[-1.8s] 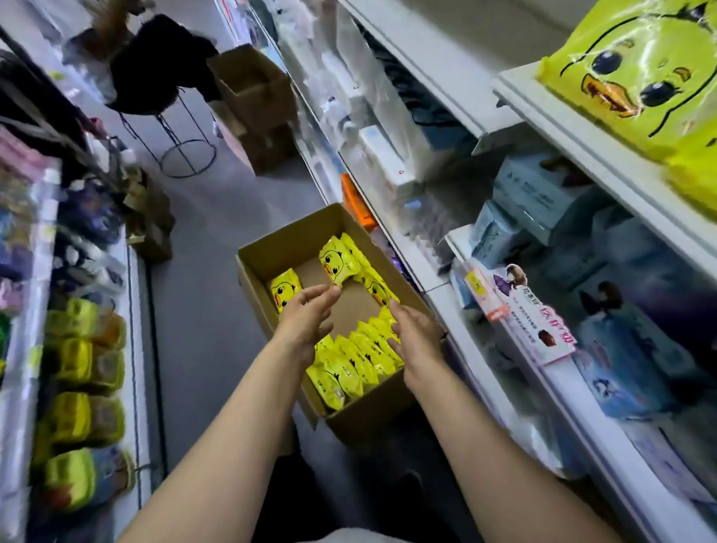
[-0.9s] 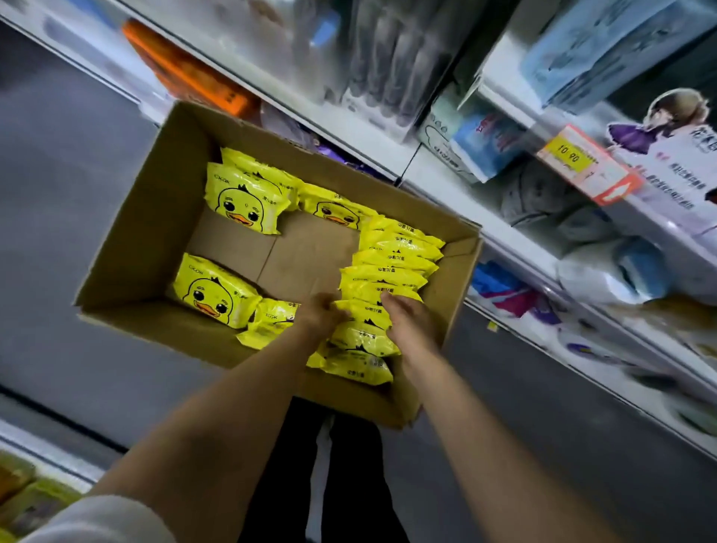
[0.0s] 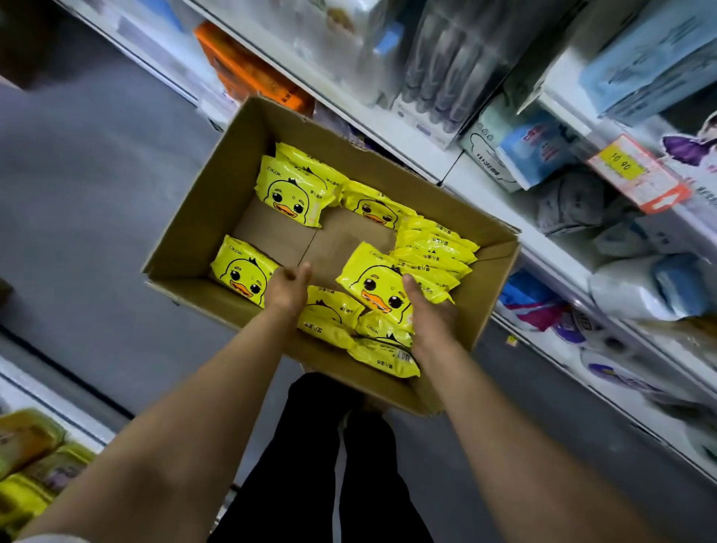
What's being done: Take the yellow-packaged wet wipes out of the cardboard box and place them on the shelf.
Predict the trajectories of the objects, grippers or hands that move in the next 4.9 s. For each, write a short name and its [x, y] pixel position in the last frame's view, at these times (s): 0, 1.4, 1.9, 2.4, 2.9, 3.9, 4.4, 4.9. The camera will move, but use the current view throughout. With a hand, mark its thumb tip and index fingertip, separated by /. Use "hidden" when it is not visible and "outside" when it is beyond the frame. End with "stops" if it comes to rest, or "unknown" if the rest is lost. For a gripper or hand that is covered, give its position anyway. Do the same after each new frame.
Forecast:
yellow duck wet wipes pack: [381, 287] [427, 287] [548, 323] outside outside hidden hidden hidden
yellow duck wet wipes pack: [330, 305] [326, 261] [446, 291] [712, 451] outside hidden hidden hidden
left hand: [308, 263]/[308, 278] [314, 257]/[299, 268] [449, 328]/[455, 326] outside/[692, 412] outside unknown
right hand: [405, 274]/[426, 295] [436, 275]/[440, 294] [553, 341]/[555, 334] outside outside unknown

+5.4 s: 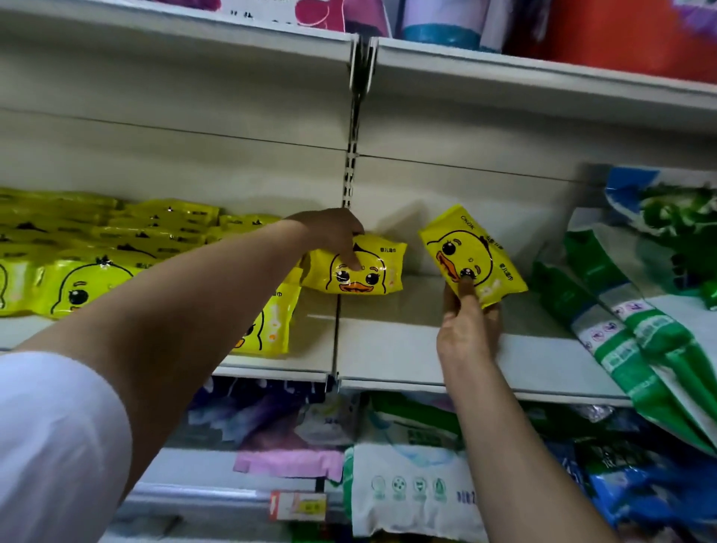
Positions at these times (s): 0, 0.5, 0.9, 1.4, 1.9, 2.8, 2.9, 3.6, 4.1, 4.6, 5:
yellow duck wet wipes pack: [470, 257] [428, 257] [420, 257] [378, 271] [355, 284] [353, 289] [353, 288] [345, 292] hidden hidden hidden
yellow duck wet wipes pack: [356, 266] [346, 271] [343, 276] [363, 253] [363, 253] [363, 253] [363, 253] [363, 253] hidden hidden hidden
left hand: [359, 271]/[357, 250] [352, 269]/[354, 237] [351, 245]/[355, 223] [372, 271]/[374, 239] [348, 282]/[348, 250] [348, 285]/[344, 241] [349, 281]/[344, 235] [245, 239]/[242, 236] outside outside outside
right hand: [461, 277]/[480, 273] [428, 278]/[442, 273] [424, 277]/[435, 272] [396, 284]/[402, 274] [386, 289]/[391, 276] [388, 285]/[395, 270] [388, 284]/[397, 268] [371, 259]/[386, 250] outside outside outside

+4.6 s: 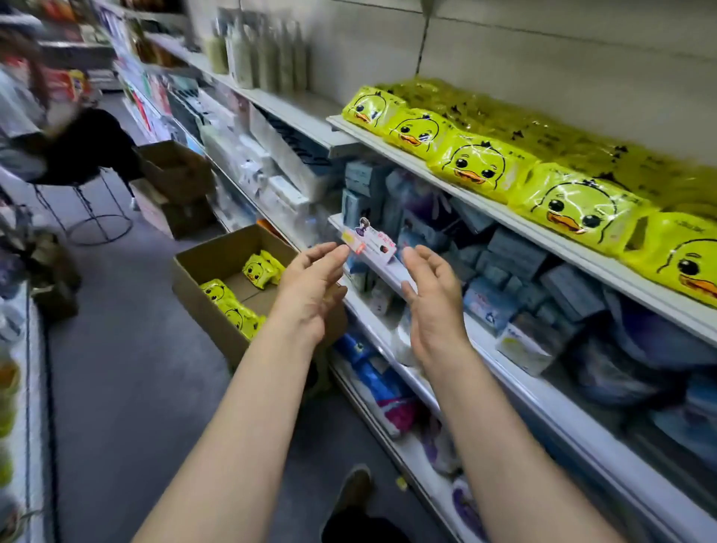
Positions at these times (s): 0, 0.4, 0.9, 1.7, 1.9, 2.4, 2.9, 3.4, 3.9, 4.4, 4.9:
yellow duck wet wipes pack: hidden hidden [289, 330] [289, 330] [289, 330] [290, 330] [272, 309] [266, 300] [280, 316] [282, 319] [288, 306]
yellow duck wet wipes pack: [247, 321] [247, 321] [247, 321] [247, 321] [247, 321] [247, 321] [247, 321] [247, 321] [247, 321] [236, 322] [244, 287]
left hand: [349, 248]/[339, 247] [285, 189]/[280, 189] [256, 203]/[254, 206] [277, 291]/[272, 298] [277, 308]/[272, 308] [276, 304]/[271, 304] [256, 258]/[256, 267] [247, 256]/[246, 266] [237, 288]/[230, 291] [233, 302]/[230, 303] [235, 276]/[226, 274]
right hand: [403, 251]/[410, 248] [313, 197]/[319, 200] [277, 211]/[282, 214] [286, 282]/[293, 291] [286, 294]/[291, 302] [285, 294]/[293, 302] [267, 263]/[287, 290] [257, 251]/[277, 282] [272, 278]/[283, 293] [274, 284]/[280, 293] [276, 270]/[285, 283]

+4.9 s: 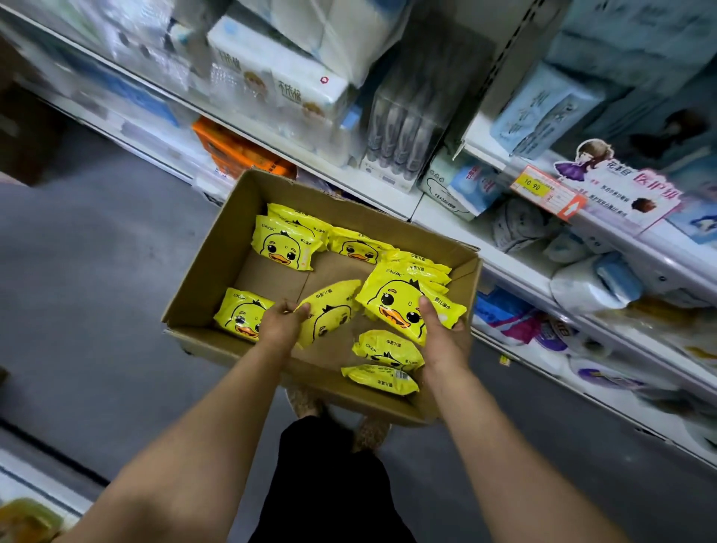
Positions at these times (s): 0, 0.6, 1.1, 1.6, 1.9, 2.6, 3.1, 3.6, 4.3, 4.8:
yellow duck wet wipes pack: [408, 303] [472, 286] [605, 366] outside outside hidden hidden hidden outside outside
yellow duck wet wipes pack: [328, 310] [388, 288] [570, 351] outside outside hidden hidden outside outside outside
left hand: [309, 305]/[299, 315] [368, 293]/[348, 279] [554, 358]/[552, 333] outside outside unknown
right hand: [418, 293]/[430, 301] [510, 297]/[509, 306] [654, 403]/[658, 418] outside outside unknown

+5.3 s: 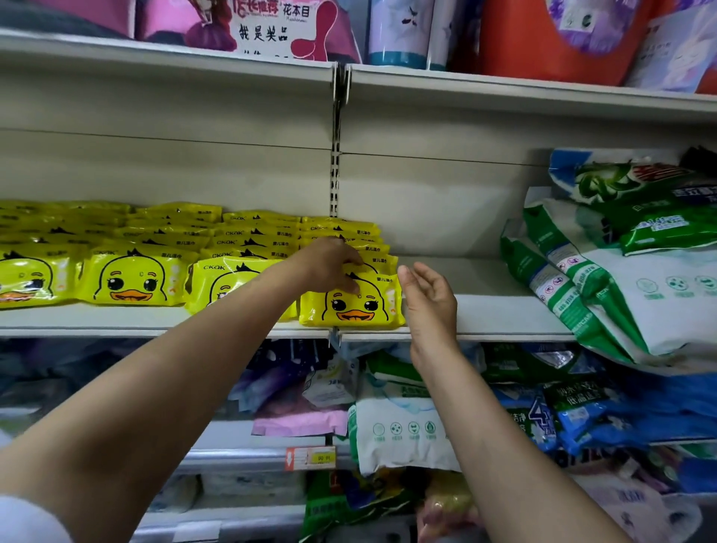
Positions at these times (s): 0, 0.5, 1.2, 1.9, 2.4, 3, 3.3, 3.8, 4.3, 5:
left hand: [361, 290]/[360, 260] [293, 234]/[280, 227] outside outside outside outside outside outside outside outside
right hand: [399, 270]/[412, 266] [330, 247]/[345, 243] outside outside outside outside outside outside outside outside

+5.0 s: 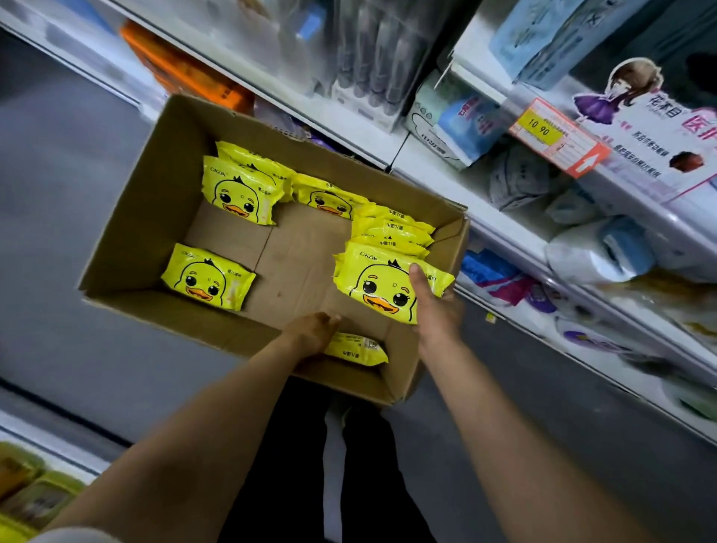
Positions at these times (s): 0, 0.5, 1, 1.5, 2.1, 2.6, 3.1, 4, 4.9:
yellow duck wet wipes pack: [390, 284] [392, 273] [418, 279] [470, 276] [684, 397] outside outside outside outside
yellow duck wet wipes pack: [354, 348] [355, 323] [351, 326] [345, 297] [500, 383] outside hidden hidden hidden
left hand: [338, 311]/[327, 321] [347, 307]/[326, 293] [359, 322]/[338, 317] [341, 317]/[334, 307] [512, 414]/[485, 335] outside unknown
right hand: [407, 262]/[415, 276] [411, 253]/[421, 264] [440, 262]/[440, 277] [478, 294]/[495, 283] [694, 459]/outside outside unknown

